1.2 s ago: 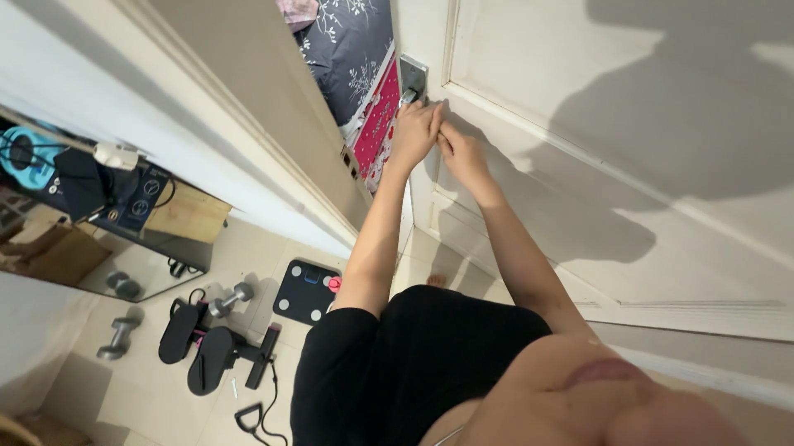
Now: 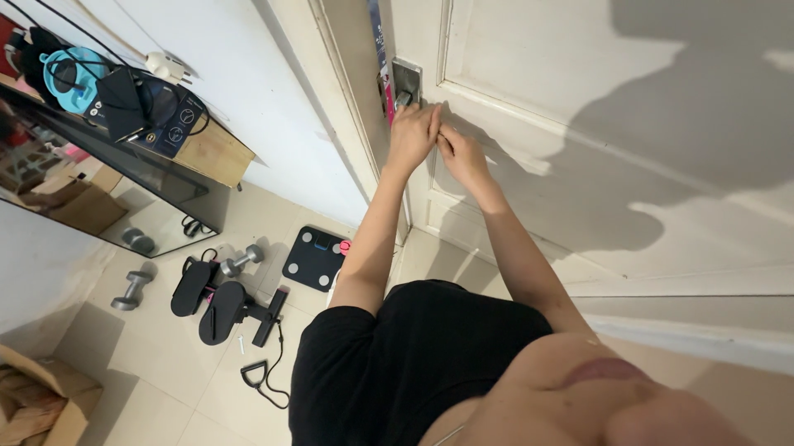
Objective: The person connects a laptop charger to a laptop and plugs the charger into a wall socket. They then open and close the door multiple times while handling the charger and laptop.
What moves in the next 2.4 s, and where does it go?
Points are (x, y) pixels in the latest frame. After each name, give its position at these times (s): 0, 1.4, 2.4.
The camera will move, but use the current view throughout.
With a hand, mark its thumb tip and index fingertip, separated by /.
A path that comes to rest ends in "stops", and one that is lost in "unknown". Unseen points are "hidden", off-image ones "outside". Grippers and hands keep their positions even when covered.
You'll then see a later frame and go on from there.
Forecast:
white paneled door with metal lever handle: (573, 151) (546, 177) (538, 185)
left hand: (438, 109)/(436, 112) (432, 134)/(430, 135) (448, 173)/(451, 156)
right hand: (438, 139)/(435, 124) (434, 158)/(434, 142) (447, 184)/(456, 159)

